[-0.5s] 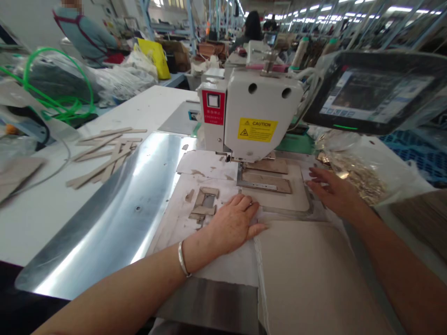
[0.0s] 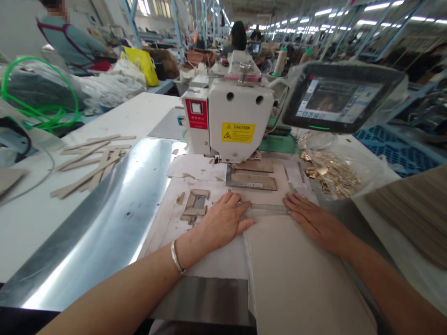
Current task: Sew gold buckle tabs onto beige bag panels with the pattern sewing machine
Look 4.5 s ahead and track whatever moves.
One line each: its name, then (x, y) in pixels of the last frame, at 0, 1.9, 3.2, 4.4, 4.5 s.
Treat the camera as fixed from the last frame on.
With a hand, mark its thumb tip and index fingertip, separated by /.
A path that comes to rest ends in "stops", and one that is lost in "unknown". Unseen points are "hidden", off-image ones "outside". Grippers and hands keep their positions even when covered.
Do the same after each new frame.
gold buckle: hidden (301, 175) (273, 182) (272, 176) (275, 177)
left hand: (254, 222)/(251, 205) (95, 170)/(93, 181) (263, 189)/(261, 190) (262, 192)/(256, 175) (262, 192)/(256, 175)
right hand: (292, 214)/(282, 201) (300, 158)/(303, 172) (277, 189)/(268, 184) (264, 174)/(274, 177) (266, 175)/(278, 179)

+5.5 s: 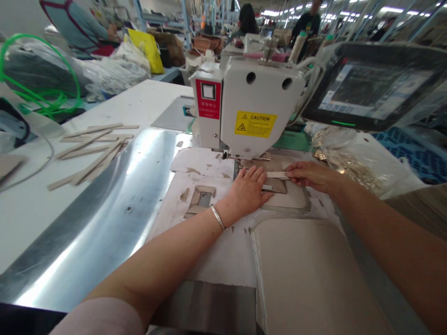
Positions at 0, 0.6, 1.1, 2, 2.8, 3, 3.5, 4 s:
beige bag panel: (283, 192) (283, 192) (283, 192) (273, 191) (239, 187) (231, 183) (250, 186) (274, 185)
beige fabric strip: (272, 174) (270, 175) (267, 175) (265, 175) (231, 170) (224, 167) (243, 170) (264, 170)
gold buckle: (288, 175) (286, 176) (285, 177) (287, 177) (254, 172) (247, 170) (264, 172) (288, 174)
left hand: (273, 193)/(267, 174) (271, 193)/(265, 173) (273, 196)/(268, 178) (250, 187)/(241, 176) (216, 183)/(208, 173) (209, 179)/(201, 170) (229, 181)/(222, 171) (244, 194)/(240, 181)
right hand: (285, 177)/(287, 172) (283, 178)/(286, 176) (282, 178)/(287, 178) (284, 178)/(287, 180) (253, 174)/(254, 177) (246, 171)/(246, 174) (263, 171)/(265, 173) (284, 173)/(286, 176)

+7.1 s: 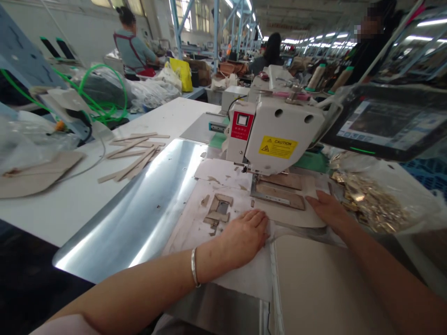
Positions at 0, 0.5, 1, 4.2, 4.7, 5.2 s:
beige fabric strip: hidden hidden hidden hidden (134, 158) (183, 154)
left hand: (268, 236)/(268, 224) (268, 234)/(270, 223) (269, 233)/(273, 220) (174, 171)/(174, 175) (131, 159)/(134, 162) (181, 162)/(182, 164)
right hand: (307, 196)/(303, 196) (327, 227)/(316, 213) (320, 243)/(309, 225) unknown

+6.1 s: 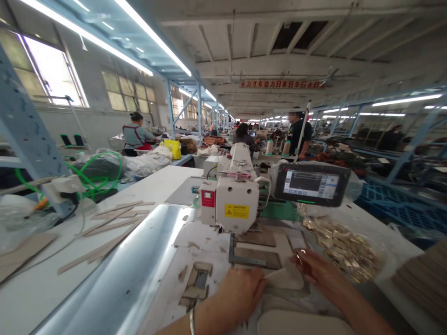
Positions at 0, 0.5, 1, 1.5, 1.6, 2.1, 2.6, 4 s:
beige fabric strip: (270, 274) (276, 261) (270, 253) (265, 246) (265, 246) (267, 245) (267, 245) (261, 245)
gold buckle: (299, 254) (287, 255) (288, 264) (282, 255) (281, 253) (277, 246) stops
left hand: (261, 280)/(258, 285) (269, 269)/(269, 266) (277, 266)/(277, 257) (269, 266)/(261, 242) (269, 267)/(261, 241) (267, 265)/(264, 244) (268, 264)/(264, 245) (279, 268)/(279, 251)
right hand: (296, 249)/(295, 251) (288, 259)/(286, 260) (279, 258)/(285, 265) (267, 243)/(276, 248) (268, 243)/(276, 248) (272, 245)/(278, 245) (268, 248)/(284, 252) (273, 246)/(282, 248)

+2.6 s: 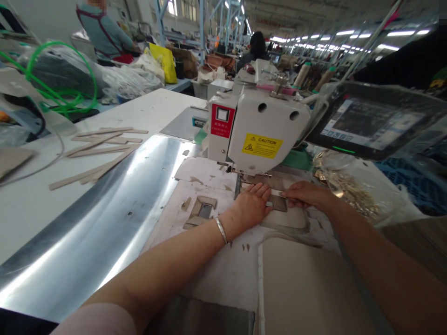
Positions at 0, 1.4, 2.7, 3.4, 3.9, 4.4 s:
beige bag panel: (285, 210) (285, 210) (271, 206) (241, 197) (247, 195) (266, 199)
beige fabric strip: (274, 192) (266, 191) (261, 189) (235, 183) (240, 180) (257, 184)
gold buckle: (284, 194) (286, 194) (283, 194) (255, 188) (261, 186) (278, 189)
left hand: (272, 207)/(270, 191) (283, 212)/(285, 198) (247, 201)/(239, 188) (218, 195)/(210, 183) (224, 192)/(214, 182) (240, 203)/(233, 188)
right hand: (275, 194)/(290, 199) (279, 193)/(289, 196) (282, 195)/(285, 196) (253, 189)/(254, 191) (254, 186)/(258, 187) (276, 191)/(281, 192)

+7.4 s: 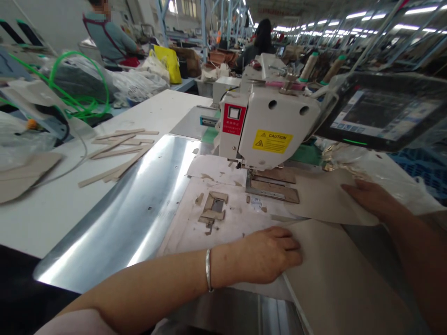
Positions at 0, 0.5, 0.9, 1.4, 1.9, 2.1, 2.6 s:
beige bag panel: (325, 197) (290, 197) (285, 197) (282, 196) (280, 196) stops
left hand: (289, 265)/(292, 264) (266, 234)/(262, 214) (265, 231)/(262, 214) (265, 227)/(269, 212) (265, 226)/(268, 215) (264, 226)/(265, 219) (262, 226)/(265, 218)
right hand: (342, 186)/(341, 188) (302, 182)/(301, 184) (300, 179)/(299, 181) (325, 229)/(317, 214) (320, 229)/(307, 223) (318, 222)/(306, 213) (308, 212)/(307, 205)

